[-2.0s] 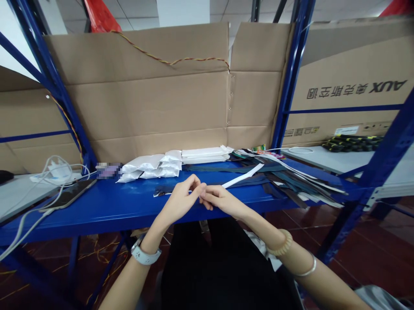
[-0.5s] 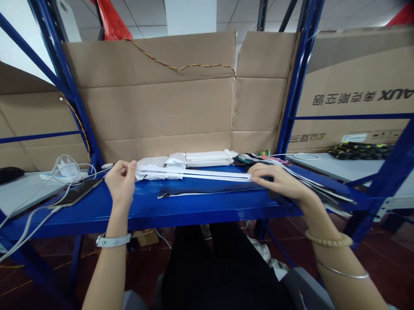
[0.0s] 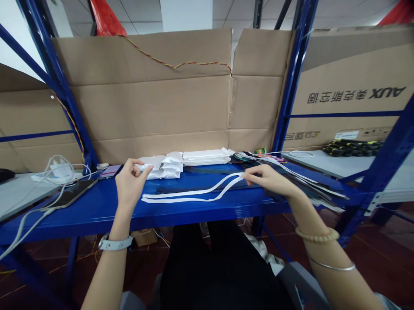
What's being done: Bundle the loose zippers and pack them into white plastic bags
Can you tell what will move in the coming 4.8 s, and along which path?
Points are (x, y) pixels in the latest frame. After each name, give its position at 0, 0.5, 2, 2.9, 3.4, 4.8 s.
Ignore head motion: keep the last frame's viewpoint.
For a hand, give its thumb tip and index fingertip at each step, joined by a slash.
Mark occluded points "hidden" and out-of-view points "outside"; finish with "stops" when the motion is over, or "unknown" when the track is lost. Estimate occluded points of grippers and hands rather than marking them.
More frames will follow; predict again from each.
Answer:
white zipper: (194, 195) (162, 201) (161, 204) (213, 169) (207, 187) (207, 187)
dark teal zipper: hidden hidden hidden (220, 173) (218, 171) (235, 181)
left hand: (153, 167)/(147, 168) (212, 192)/(210, 199) (208, 193)/(207, 200) (155, 177)/(154, 183) (161, 184)/(158, 189) (206, 190)/(199, 199)
right hand: (244, 176)/(251, 186) (216, 180)/(223, 199) (212, 186)/(224, 200) (269, 155)/(278, 168) (224, 164)/(225, 167) (206, 195)/(209, 204)

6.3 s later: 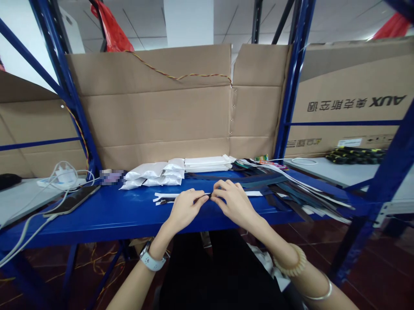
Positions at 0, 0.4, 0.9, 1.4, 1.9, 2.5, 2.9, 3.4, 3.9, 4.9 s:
dark teal zipper: (246, 186) (244, 186) (199, 175) (198, 180) (165, 212) (160, 215) (157, 215) (214, 174) (215, 185) (211, 194)
left hand: (208, 196)/(202, 207) (206, 192)/(203, 203) (156, 172)/(154, 186) (139, 172)/(138, 181) (203, 193)/(202, 200) (208, 200)/(208, 207) (205, 204)/(203, 207) (157, 183)/(157, 188) (160, 190)/(157, 197) (167, 186)/(165, 191)
right hand: (213, 197)/(214, 201) (212, 198)/(213, 203) (240, 177)/(240, 181) (258, 175)/(258, 181) (224, 183)/(226, 200) (211, 195)/(218, 198) (214, 196)/(218, 204) (269, 164)/(273, 173) (270, 173)/(274, 178) unknown

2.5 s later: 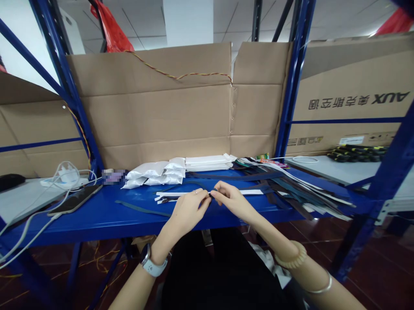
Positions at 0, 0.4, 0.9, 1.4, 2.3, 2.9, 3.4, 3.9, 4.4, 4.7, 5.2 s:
dark teal zipper: (162, 213) (159, 213) (214, 172) (216, 183) (212, 193) stops
navy zipper: (223, 178) (223, 178) hidden hidden hidden (224, 180) (237, 188) (237, 189) (188, 171) (192, 188) (166, 211)
left hand: (209, 198)/(209, 205) (206, 202)/(204, 205) (159, 181)/(158, 186) (161, 189)/(159, 195) (168, 184)/(166, 189) (182, 180)/(183, 190) (203, 191)/(196, 200) (197, 187)/(192, 196) (126, 170)/(122, 183) (141, 174)/(135, 180) (207, 194)/(204, 201)
right hand: (212, 193)/(218, 196) (215, 194)/(219, 201) (269, 162)/(274, 171) (270, 172)/(274, 176) unknown

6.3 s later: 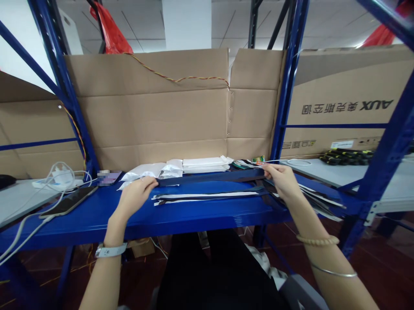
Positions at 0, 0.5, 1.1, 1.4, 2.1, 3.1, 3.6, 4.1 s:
navy zipper: (211, 177) (212, 191) (209, 196) stops
dark brown zipper: (225, 180) (225, 180) (228, 182) (231, 184) (230, 189) (235, 186) (191, 173) (197, 207)
left hand: (158, 183)/(157, 188) (161, 191)/(156, 198) (171, 190)/(169, 195) (179, 190)/(178, 197) (190, 184)/(188, 195) (200, 192)/(194, 203) (138, 172)/(137, 180) unknown
right hand: (262, 167)/(265, 175) (260, 177)/(265, 183) (197, 179)/(199, 177) (204, 181)/(204, 181) (211, 196)/(208, 195) (210, 196)/(213, 206) (241, 175)/(241, 179) (243, 177)/(244, 184)

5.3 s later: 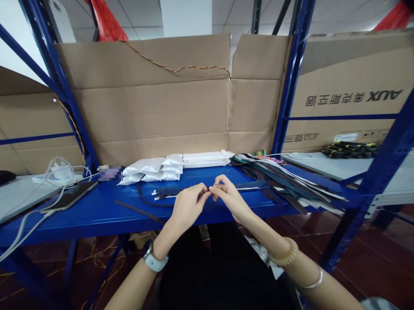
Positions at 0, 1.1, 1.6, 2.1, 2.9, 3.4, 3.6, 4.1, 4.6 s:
dark brown zipper: (158, 214) (216, 163) (211, 183) hidden hidden hidden hidden hidden hidden
bundle of zippers: (207, 190) (207, 190) (207, 190) (205, 189) (203, 153) (201, 144) (202, 135) (211, 146) (211, 130)
white plastic bag: (206, 156) (206, 156) (206, 156) (206, 156) (206, 156) (206, 156) (206, 156) (199, 153) (192, 143)
left hand: (209, 193)/(208, 199) (152, 175)/(152, 178) (156, 186)/(154, 193) (189, 191)/(191, 183) (200, 158)/(201, 157) (202, 140)/(205, 140) (202, 142)/(202, 140) (186, 141)/(187, 143) (186, 131)/(176, 129)
right hand: (211, 188)/(219, 186) (277, 155)/(292, 149) (261, 171)/(262, 168) (222, 193)/(213, 180) (202, 158)/(198, 157) (197, 140)/(197, 148) (204, 151)/(204, 149) (212, 156)/(215, 155) (206, 141)/(210, 142)

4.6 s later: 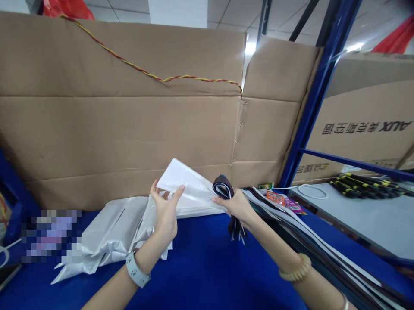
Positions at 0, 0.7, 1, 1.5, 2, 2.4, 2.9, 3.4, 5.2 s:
bundle of zippers: (228, 198) (218, 242) (207, 245) (225, 263) (196, 242) (206, 251) (199, 234) (216, 245) hidden
white plastic bag: (188, 185) (153, 214) (150, 213) (167, 217) (124, 209) (154, 213) (144, 219) (168, 224) (127, 227)
left hand: (182, 188)/(164, 178) (158, 207)/(171, 200) (158, 210)/(174, 203) (187, 222)/(198, 220) (162, 212)/(164, 211) (182, 221)/(186, 217) (169, 216)/(176, 210) (195, 227)/(199, 222) (77, 248)/(82, 233)
right hand: (212, 198)/(217, 195) (208, 254)/(202, 237) (203, 263)/(192, 235) (205, 270)/(193, 240) (199, 264)/(193, 241) (197, 247)/(203, 255) (201, 246)/(202, 223) (210, 245)/(209, 254) (123, 248)/(103, 244)

